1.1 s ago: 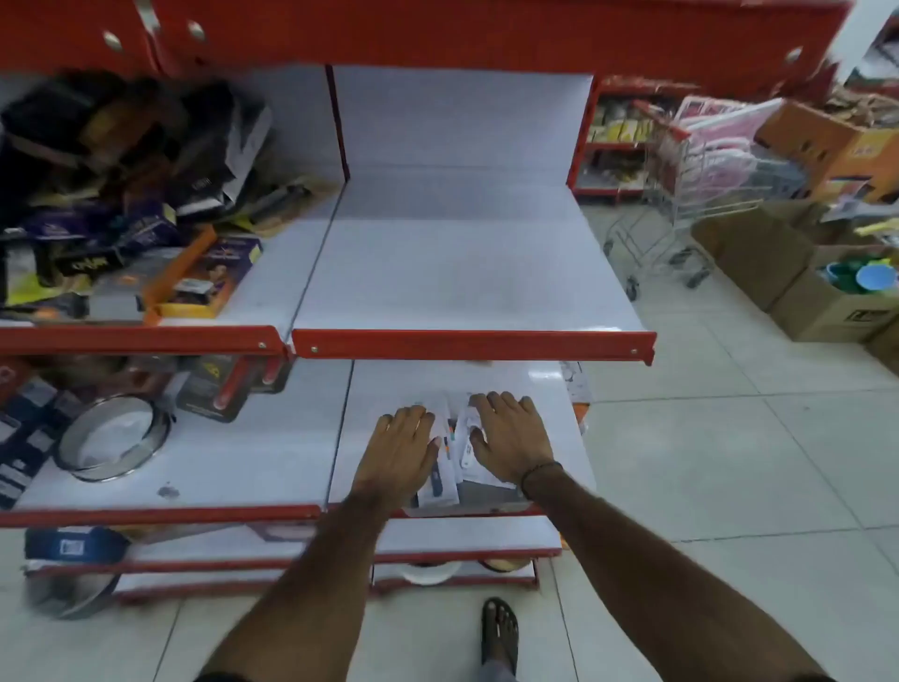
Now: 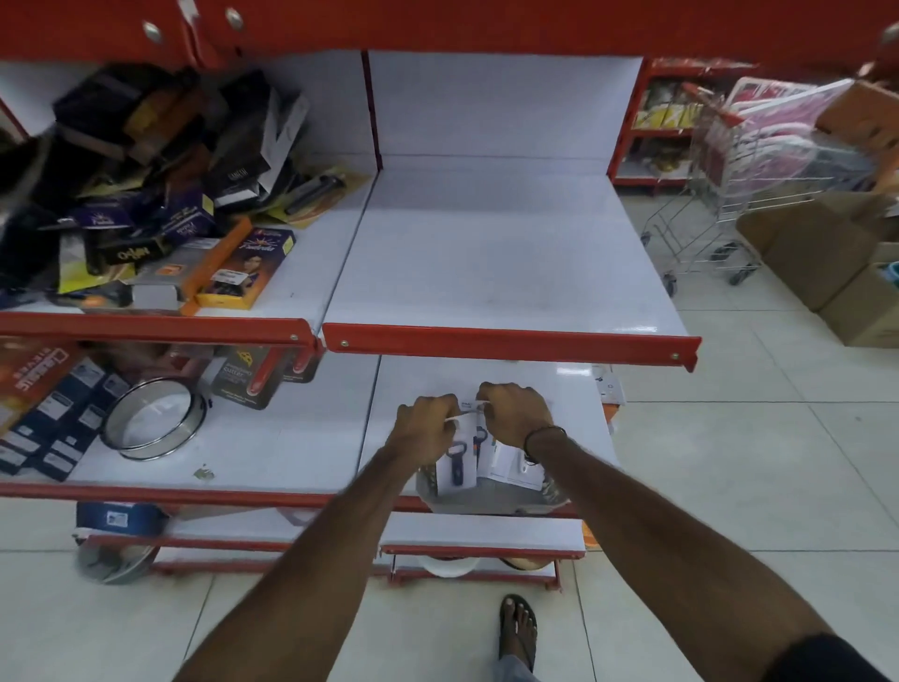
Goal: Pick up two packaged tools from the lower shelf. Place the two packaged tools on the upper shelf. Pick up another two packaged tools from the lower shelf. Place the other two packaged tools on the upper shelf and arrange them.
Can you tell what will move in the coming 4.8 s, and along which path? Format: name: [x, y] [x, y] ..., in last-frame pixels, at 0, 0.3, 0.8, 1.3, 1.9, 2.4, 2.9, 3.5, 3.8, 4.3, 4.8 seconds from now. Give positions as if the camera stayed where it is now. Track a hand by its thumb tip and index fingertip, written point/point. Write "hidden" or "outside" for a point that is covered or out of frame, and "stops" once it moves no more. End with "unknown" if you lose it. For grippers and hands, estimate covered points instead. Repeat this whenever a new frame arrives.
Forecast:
packaged dark-handled bottle opener: [457, 456] [449, 426] [404, 274] [429, 290] [439, 298] [429, 295] stops
packaged dark-handled bottle opener: [487, 440] [508, 425] [514, 289] [482, 287] [474, 299] stops
packaged white-handled bottle opener: hidden [496, 443] [496, 443] [496, 443] [496, 443] [496, 443] [491, 451] [491, 435] [505, 383] [530, 270] [531, 308]
packaged white-handled bottle opener: hidden [528, 449] [528, 449] [528, 449] [528, 449] [528, 449] [524, 456] [527, 435] [564, 384] [609, 258] [585, 309]
left hand: [451, 419]/[454, 420] [434, 375]/[454, 365] [386, 203]/[412, 205] [424, 233]/[440, 232] [434, 271]/[436, 253] [496, 426]/[490, 399] [502, 431]/[494, 405] [487, 435]/[494, 403] [499, 320]/[518, 301] [519, 199]/[537, 205] [516, 250]/[520, 239]
right hand: [490, 405]/[485, 397] [518, 379]/[504, 361] [527, 206]/[516, 205] [492, 228]/[484, 229] [504, 270]/[496, 262] [525, 420]/[530, 398] [532, 409]/[541, 389] [545, 404]/[536, 386] [594, 324]/[578, 307] [639, 181]/[614, 179] [593, 249]/[581, 240]

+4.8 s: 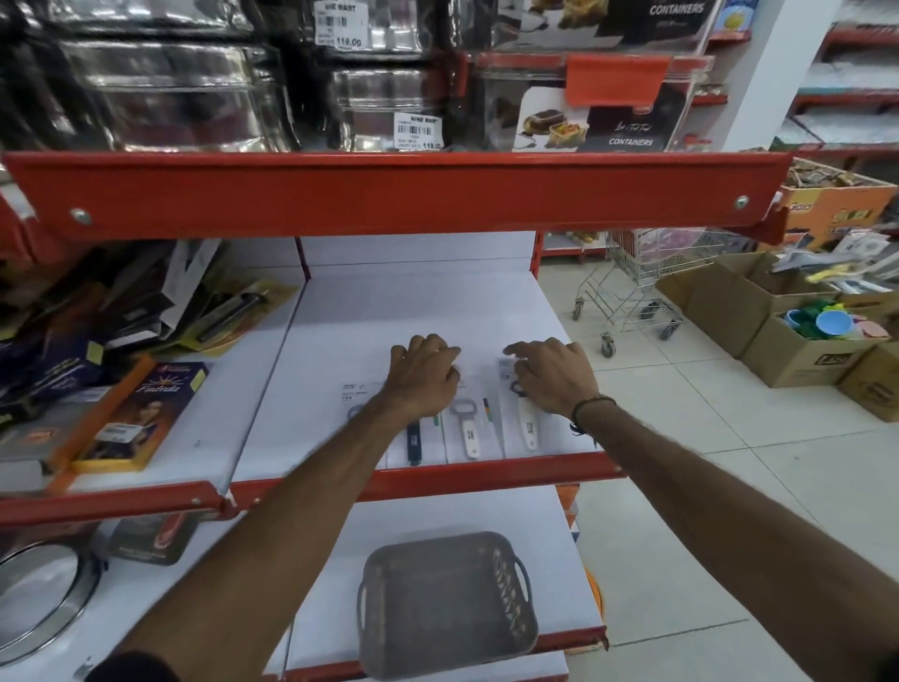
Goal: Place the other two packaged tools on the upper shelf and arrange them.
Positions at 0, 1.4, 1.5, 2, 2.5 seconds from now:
packaged dark-handled bottle opener: [358, 418] [355, 444] [356, 445] [356, 433] [356, 420]
left hand: [446, 366]/[450, 351] [406, 460]/[412, 413] [408, 461]/[412, 416] [451, 435]/[445, 389] [474, 448]/[464, 413]
right hand: [523, 360]/[511, 349] [487, 457]/[467, 404] [484, 456]/[465, 404] [521, 447]/[507, 385] [525, 451]/[506, 397]

